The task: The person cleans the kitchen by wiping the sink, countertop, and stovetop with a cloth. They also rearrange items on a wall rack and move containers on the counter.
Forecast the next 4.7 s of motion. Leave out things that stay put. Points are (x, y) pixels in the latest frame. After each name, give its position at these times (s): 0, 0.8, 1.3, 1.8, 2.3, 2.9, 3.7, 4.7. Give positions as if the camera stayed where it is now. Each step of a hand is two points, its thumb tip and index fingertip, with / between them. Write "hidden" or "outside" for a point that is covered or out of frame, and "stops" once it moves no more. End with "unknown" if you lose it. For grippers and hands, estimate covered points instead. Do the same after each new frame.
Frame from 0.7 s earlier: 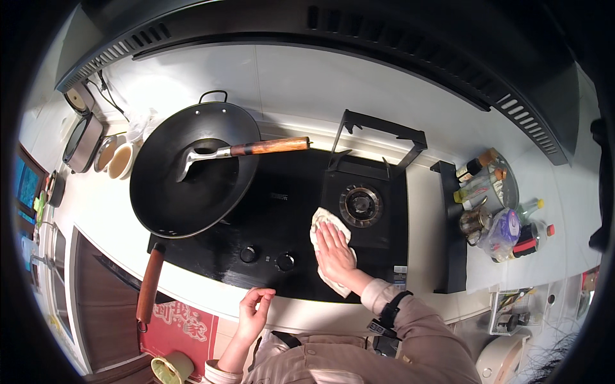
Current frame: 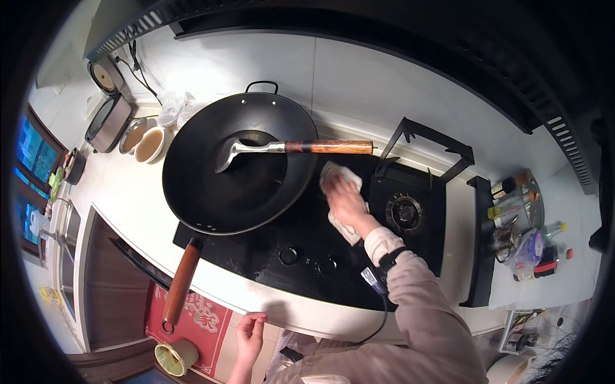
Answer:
white cleaning cloth: (342, 200) (339, 176) (356, 219) (387, 279) (428, 242) (418, 274) (219, 249) (316, 283)
left hand: (262, 317)/(266, 316) (244, 322)/(248, 321) (251, 316)/(254, 316) (279, 310)/(284, 309) (295, 327)/(299, 326) (315, 341)/(318, 336) (231, 346)/(234, 342) (236, 319)/(240, 316)
right hand: (330, 199)/(326, 183) (330, 156)/(329, 144) (344, 212)/(352, 195) (376, 290)/(382, 270) (425, 233)/(430, 218) (409, 277)/(413, 258) (212, 261)/(204, 241) (310, 285)/(315, 266)

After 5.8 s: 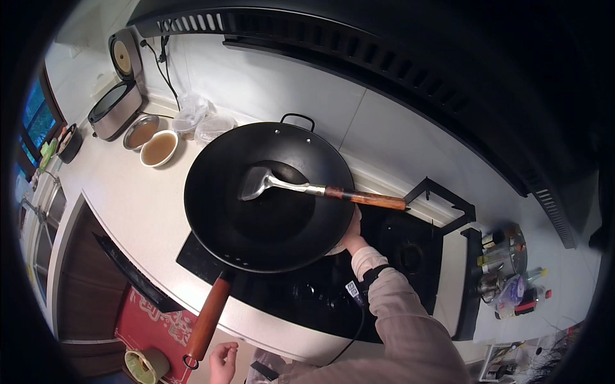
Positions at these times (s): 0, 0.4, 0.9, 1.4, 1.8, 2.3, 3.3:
white cleaning cloth: (346, 238) (359, 221) (361, 253) (370, 324) (413, 306) (439, 255) (390, 345)
left hand: (234, 349)/(235, 346) (235, 359)/(236, 355) (229, 357)/(231, 353) (240, 344)/(243, 341) (261, 341)/(263, 338) (322, 357)/(323, 353) outside
right hand: (328, 220)/(336, 199) (363, 205)/(373, 197) (358, 249)/(366, 236) (363, 330)/(371, 315) (415, 299)/(424, 289) (438, 251)/(445, 240) (388, 345)/(401, 333)

